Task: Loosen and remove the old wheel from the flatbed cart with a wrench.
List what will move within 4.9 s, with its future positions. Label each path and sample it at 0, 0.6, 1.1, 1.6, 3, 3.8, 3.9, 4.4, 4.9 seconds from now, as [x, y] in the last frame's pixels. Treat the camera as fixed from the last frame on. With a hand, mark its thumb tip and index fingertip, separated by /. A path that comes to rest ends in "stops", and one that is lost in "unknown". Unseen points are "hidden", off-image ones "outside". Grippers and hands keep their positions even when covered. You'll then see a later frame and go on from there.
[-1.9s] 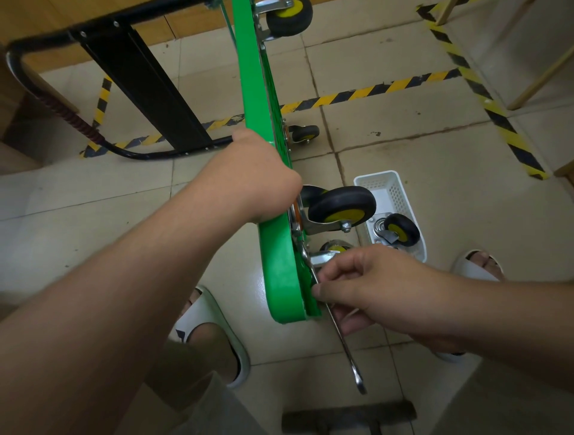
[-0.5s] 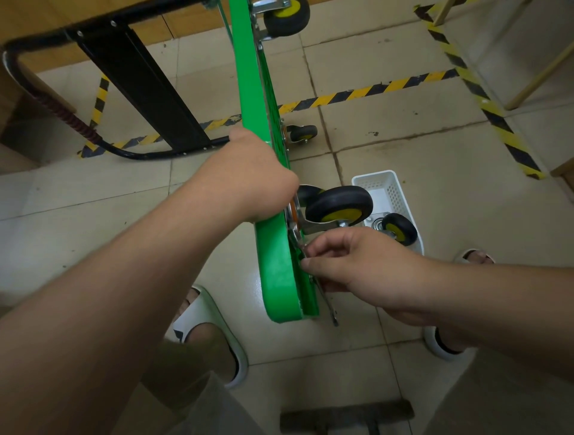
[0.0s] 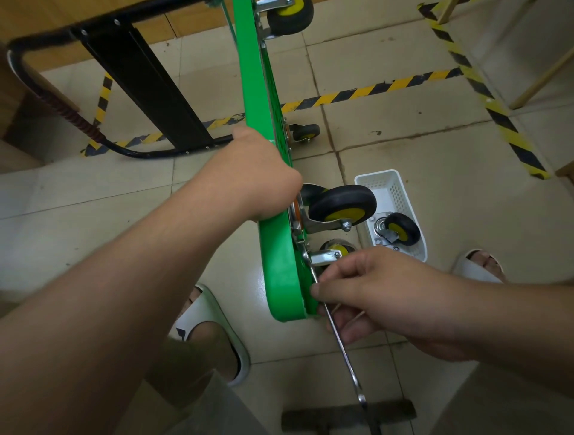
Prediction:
silver wrench: [335, 327] [326, 307] [318, 281] [334, 327] [328, 302] [327, 308] [326, 307] [317, 280] [337, 331]
right hand: [310, 293]/[316, 303] [302, 265]/[305, 280] [300, 267]/[303, 264] [307, 288]/[312, 298] [310, 283]/[315, 286] [301, 262]/[303, 280] [300, 263]/[302, 279] [302, 264]/[304, 267] [308, 286]/[314, 302]

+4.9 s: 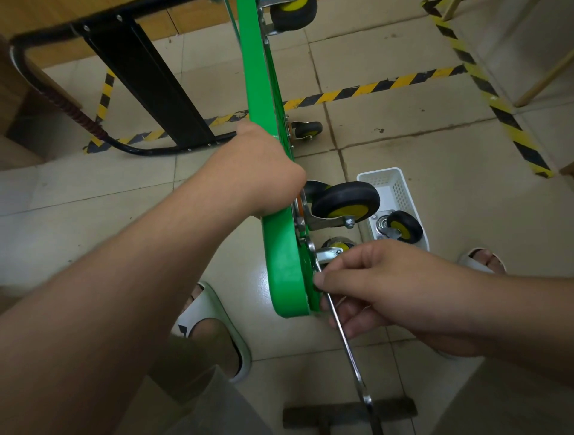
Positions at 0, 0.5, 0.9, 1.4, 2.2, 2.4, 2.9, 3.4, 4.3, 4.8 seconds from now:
silver wrench: [340, 327] [328, 305] [319, 274] [329, 310] [331, 307] [327, 302] [319, 275] [335, 316] [323, 288] [332, 293]
right hand: [311, 282]/[317, 298] [302, 257]/[305, 277] [304, 260]/[308, 260] [309, 281]/[313, 292] [302, 257]/[306, 276] [302, 255]/[307, 275] [302, 256]/[306, 262] [309, 274]/[317, 290] [307, 265]/[311, 274] [313, 267]/[322, 277]

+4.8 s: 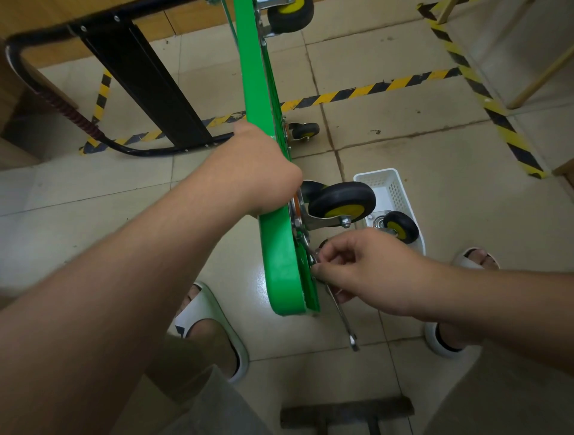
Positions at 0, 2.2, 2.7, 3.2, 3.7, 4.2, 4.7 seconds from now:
silver wrench: [329, 291] [392, 267] [381, 263] [378, 259] [385, 261] stops
right hand: [311, 266]/[319, 276] [395, 260]/[398, 261] [393, 258]/[394, 260] [385, 254]/[394, 259] [383, 233]/[391, 228] [396, 217]/[415, 217] [353, 213]/[361, 220]

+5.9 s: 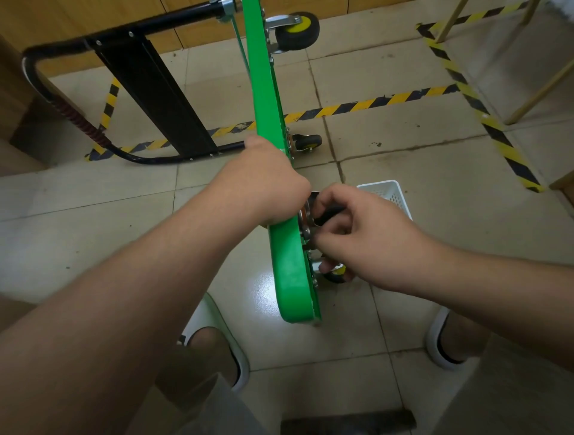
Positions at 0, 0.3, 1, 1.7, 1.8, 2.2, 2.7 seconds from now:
small steel nut: [308, 234] [306, 231] [307, 230] [306, 232] [307, 231] [306, 230] [322, 239]
right hand: [319, 236]/[314, 224] [300, 212]/[308, 248] [312, 214]/[316, 243] [303, 235]/[303, 231] [304, 239]/[302, 229] [306, 230]/[306, 227] [321, 248]/[319, 231]

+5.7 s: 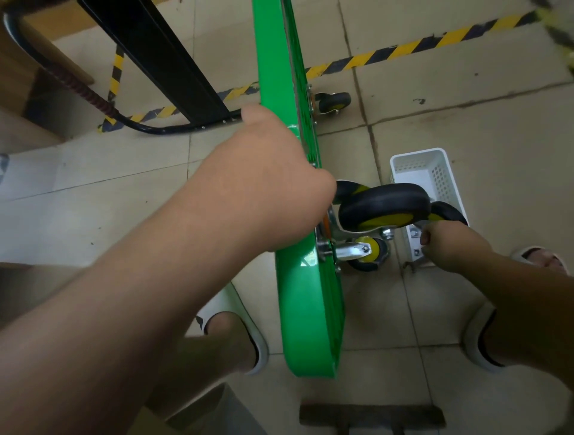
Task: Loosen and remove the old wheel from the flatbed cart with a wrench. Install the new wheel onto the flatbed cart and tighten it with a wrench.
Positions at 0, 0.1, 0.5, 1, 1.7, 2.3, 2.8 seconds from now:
old black and yellow caster wheel: [380, 208] [380, 208] [380, 208] [380, 208] [360, 214] [392, 200] [428, 194]
right hand: [429, 246]/[428, 247] [432, 241]/[431, 244] [434, 235]/[444, 242] [426, 169]/[425, 177] [361, 235]/[340, 186] [391, 224]/[386, 189] [421, 210]/[448, 202]

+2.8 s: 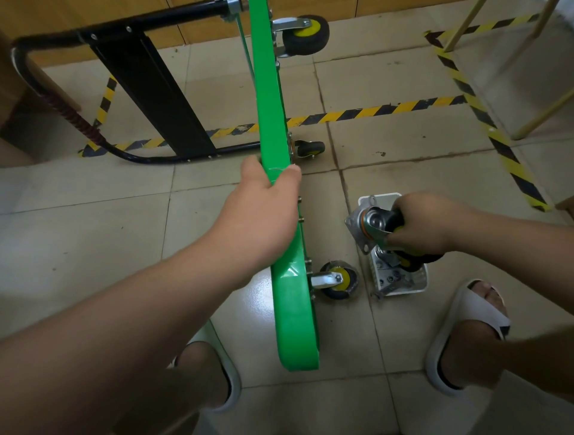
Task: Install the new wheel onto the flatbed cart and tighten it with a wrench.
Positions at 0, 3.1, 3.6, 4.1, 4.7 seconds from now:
old black and yellow caster wheel: [387, 228] [384, 214] stops
new black and yellow caster wheel: [409, 260] [396, 257] [400, 260] [422, 253] [434, 239]
right hand: [383, 241]/[403, 236] [380, 253]/[394, 254] [387, 258]/[402, 253] [405, 257]/[421, 253] [410, 232]/[403, 236]

